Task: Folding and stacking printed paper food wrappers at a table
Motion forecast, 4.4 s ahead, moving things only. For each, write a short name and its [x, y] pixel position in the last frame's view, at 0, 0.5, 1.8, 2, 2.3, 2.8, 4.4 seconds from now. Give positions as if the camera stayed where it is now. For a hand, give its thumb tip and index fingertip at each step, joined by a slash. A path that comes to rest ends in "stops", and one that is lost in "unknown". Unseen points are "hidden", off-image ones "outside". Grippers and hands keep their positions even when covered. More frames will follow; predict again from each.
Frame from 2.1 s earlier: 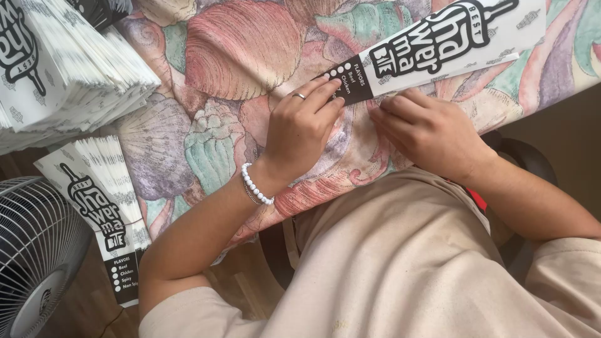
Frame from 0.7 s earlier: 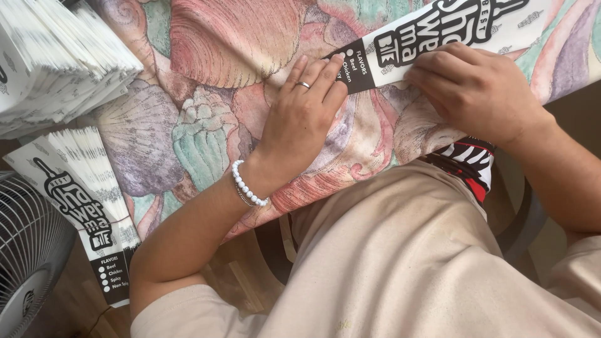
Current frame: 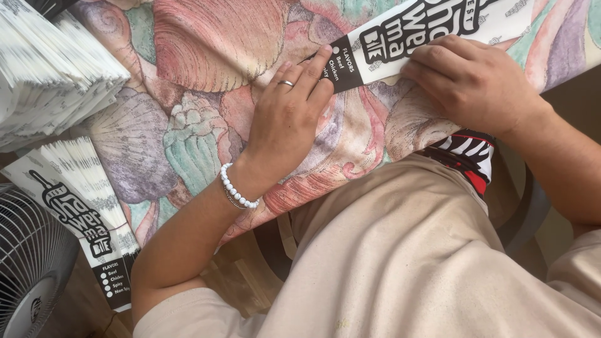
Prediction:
printed shawarma paper wrapper: [418, 33] [415, 36] [387, 45] [390, 50] [404, 50] [420, 51] [409, 26]
left hand: [332, 93]/[325, 94] [322, 96]/[327, 98] [311, 101]/[347, 80] [319, 107]/[361, 80] [311, 106]/[360, 78] [335, 85]/[352, 85] [343, 100]/[386, 66]
right hand: [420, 69]/[404, 66] [443, 57]/[441, 55] unknown

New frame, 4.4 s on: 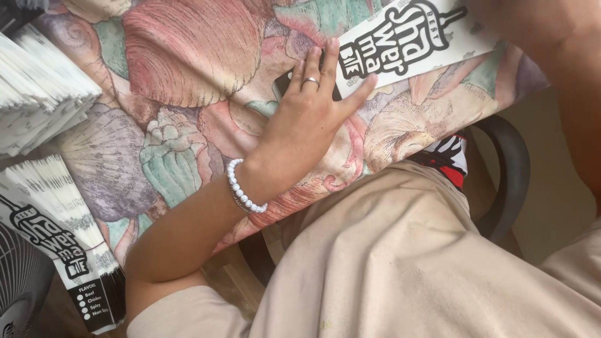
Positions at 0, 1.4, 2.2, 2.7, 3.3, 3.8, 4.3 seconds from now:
printed shawarma paper wrapper: [390, 49] [417, 51] outside outside outside stops
left hand: [328, 112]/[370, 80] [354, 55]/[352, 16] [430, 5]/[392, 30] outside outside outside outside
right hand: [458, 3]/[436, 2] outside unknown

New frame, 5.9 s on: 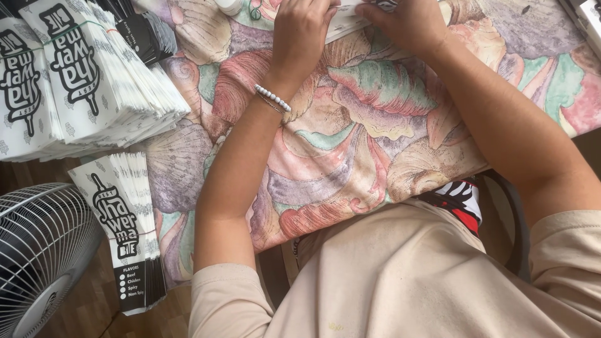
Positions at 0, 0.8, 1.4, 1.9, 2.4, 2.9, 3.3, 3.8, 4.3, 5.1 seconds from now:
printed shawarma paper wrapper: [355, 13] [392, 20] [438, 44] [425, 66] [409, 64] [414, 62] [417, 68] [416, 70] [405, 69] [382, 129]
left hand: [336, 9]/[332, 7] outside/[349, 4] [358, 52]/[364, 42] [339, 81]/[338, 65] [337, 90]/[332, 72] [336, 85]/[335, 66] [341, 89]/[346, 82] [336, 86]/[343, 84] [338, 90]/[346, 90] [322, 79]/[326, 75]

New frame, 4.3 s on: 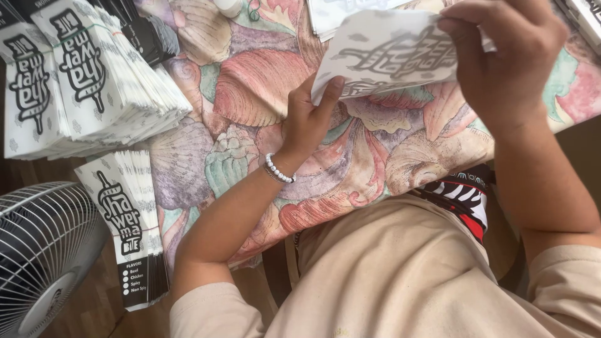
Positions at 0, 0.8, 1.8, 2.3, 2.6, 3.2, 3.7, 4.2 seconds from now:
printed shawarma paper wrapper: [404, 56] [387, 123] [386, 124] [385, 126] [386, 126] [386, 125] [397, 124] [398, 120]
left hand: [339, 83]/[347, 84] [323, 76]/[327, 72] [315, 79]/[313, 81] [319, 81]/[318, 86] [318, 76]/[314, 88] [298, 79]/[296, 87] [327, 98]/[339, 74] [330, 101]/[342, 74]
right hand: [450, 4]/[451, 20] [369, 65]/[367, 68] [388, 75]/[365, 72] [389, 78]/[355, 78] [385, 74]/[337, 76] [380, 67]/[332, 73] [398, 64]/[362, 78] [456, 61]/[429, 59]

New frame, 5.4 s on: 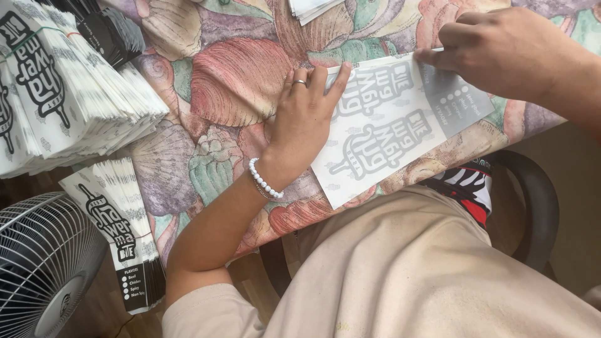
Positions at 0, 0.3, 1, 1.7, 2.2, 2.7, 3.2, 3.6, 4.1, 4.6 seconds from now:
printed shawarma paper wrapper: [390, 117] [389, 118] [389, 117] [392, 114] [390, 118] [384, 121] [440, 73] [394, 29] [393, 53] [392, 70]
left hand: [323, 98]/[347, 65] [322, 99]/[342, 67] [315, 90]/[330, 64] [322, 89]/[343, 64] [324, 90]/[344, 65] [377, 93]/[353, 61] [389, 57]/[385, 51] [335, 53]/[342, 42] [270, 78]/[311, 38] [305, 62]/[310, 59]
right hand: [464, 48]/[421, 59] [478, 49]/[444, 54] [399, 71]/[390, 75] [394, 74]/[390, 75] [382, 73]/[376, 66] [447, 49]/[440, 55] [595, 65]/outside [447, 48]/[454, 3] unknown

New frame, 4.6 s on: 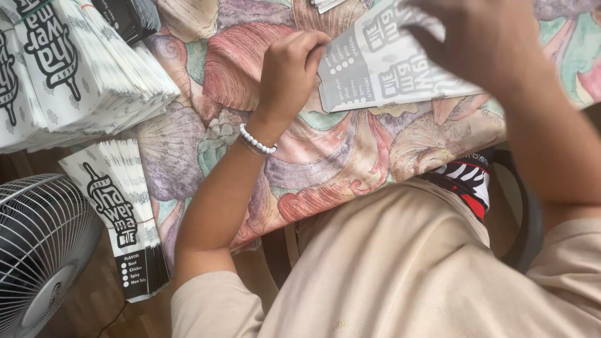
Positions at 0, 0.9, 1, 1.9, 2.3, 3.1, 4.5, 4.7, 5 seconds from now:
printed shawarma paper wrapper: [408, 56] [430, 70] [430, 67] [423, 69] [423, 68] [424, 70] [423, 72] [421, 70] [420, 65]
left hand: [324, 46]/[330, 43] [344, 110]/[347, 102] [346, 110]/[347, 103] [336, 104]/[337, 108] [345, 108]/[339, 107] [333, 110]/[346, 115] [329, 114]/[356, 110] [332, 114]/[375, 96] [332, 116]/[374, 94]
right hand: [410, 23]/[413, 3] [379, 114]/[377, 108] [379, 105]/[376, 102] [408, 98]/[404, 100] [436, 94]/[421, 94] [467, 89]/[455, 89] [447, 81]/[439, 84] [382, 88]/[370, 66] [387, 57]/[395, 63]

